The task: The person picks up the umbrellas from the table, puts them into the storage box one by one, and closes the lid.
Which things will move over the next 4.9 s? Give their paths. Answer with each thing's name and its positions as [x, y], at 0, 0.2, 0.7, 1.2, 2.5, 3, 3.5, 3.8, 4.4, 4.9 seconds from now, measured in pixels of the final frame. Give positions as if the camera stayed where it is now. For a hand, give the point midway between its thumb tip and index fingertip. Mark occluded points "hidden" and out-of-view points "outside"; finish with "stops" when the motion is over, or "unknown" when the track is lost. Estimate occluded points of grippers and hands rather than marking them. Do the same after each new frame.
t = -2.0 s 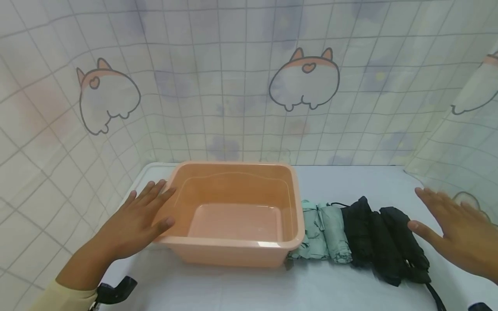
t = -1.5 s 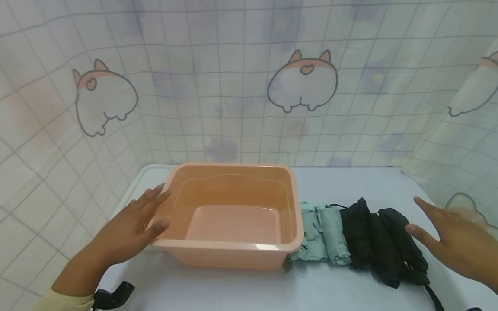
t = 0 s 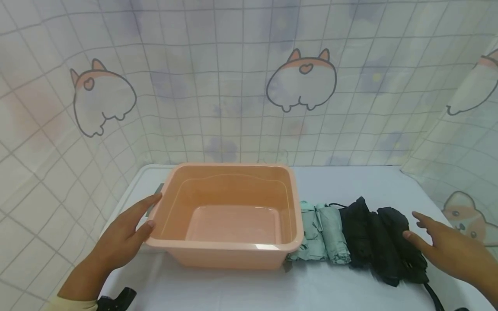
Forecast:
black folded umbrella with wrist strap: [402, 242] [402, 242] [402, 242] [402, 242] [402, 242] [404, 239] [406, 236] [405, 231] [401, 221] [399, 213]
right hand: [401, 224] [401, 226] [401, 232] [397, 233] [397, 235] unknown

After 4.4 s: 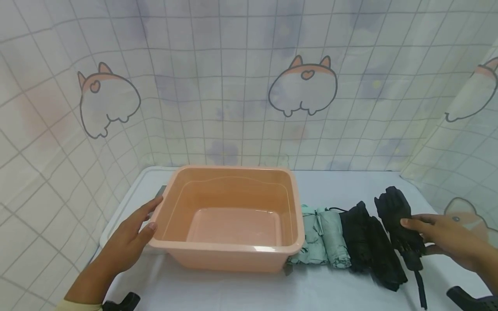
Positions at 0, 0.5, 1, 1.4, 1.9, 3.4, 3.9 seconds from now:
black folded umbrella with wrist strap: [401, 225] [398, 217] [391, 213] [384, 209] [378, 205] [360, 197] [353, 195]
right hand: [399, 216] [398, 210] [391, 206] [384, 203] [376, 201] [357, 192] [350, 191]

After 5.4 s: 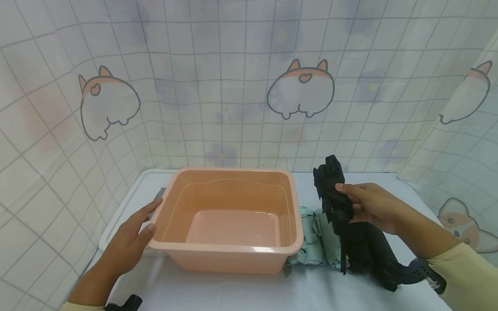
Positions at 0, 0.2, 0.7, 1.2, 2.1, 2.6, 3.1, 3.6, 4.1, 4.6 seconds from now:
black folded umbrella with wrist strap: [334, 193] [331, 193] [327, 192] [323, 192] [314, 191] [310, 191] [306, 193] [305, 193] [303, 194] [296, 198]
right hand: [332, 187] [330, 187] [323, 186] [319, 186] [311, 185] [308, 186] [304, 186] stops

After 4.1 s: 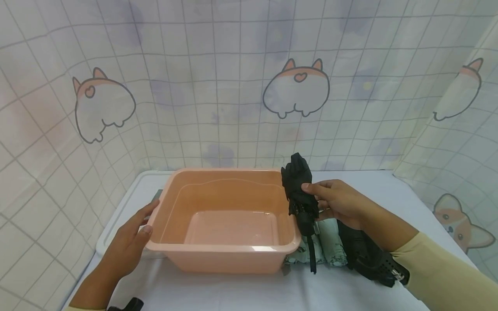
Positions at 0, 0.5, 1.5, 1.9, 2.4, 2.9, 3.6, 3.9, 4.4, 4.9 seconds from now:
black folded umbrella with wrist strap: [300, 193] [293, 197] [248, 228] stops
right hand: [300, 186] [299, 188] [320, 195] [330, 196] [341, 201] [350, 203] [363, 205] [367, 207] [370, 210] [371, 217]

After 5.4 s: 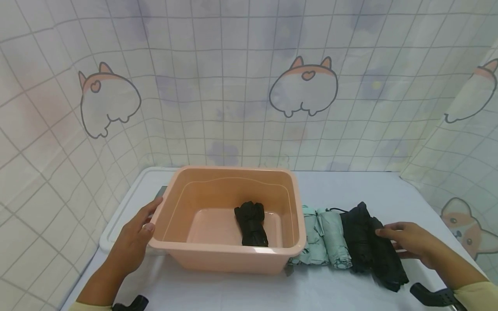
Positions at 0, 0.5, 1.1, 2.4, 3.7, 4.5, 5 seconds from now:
black folded umbrella: [387, 254] [387, 254] [388, 253] [389, 239] [381, 222] [373, 212] [366, 209]
right hand: [373, 228] [373, 231] [375, 230] [382, 216] [374, 198] [366, 190] [359, 187]

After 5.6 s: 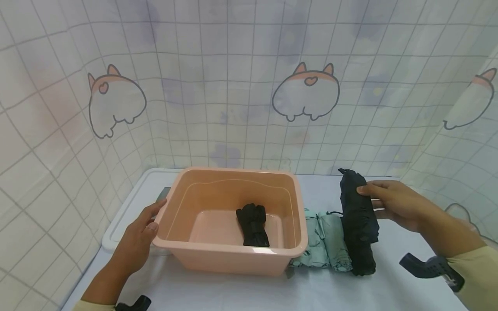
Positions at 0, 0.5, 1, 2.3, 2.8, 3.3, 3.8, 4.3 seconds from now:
black folded umbrella: [358, 207] [352, 206] [345, 205] [329, 203] [324, 203] [319, 203] [314, 203] [311, 203]
right hand: [352, 186] [346, 185] [341, 183] [324, 180] [319, 179] [315, 180] [308, 181] [305, 180]

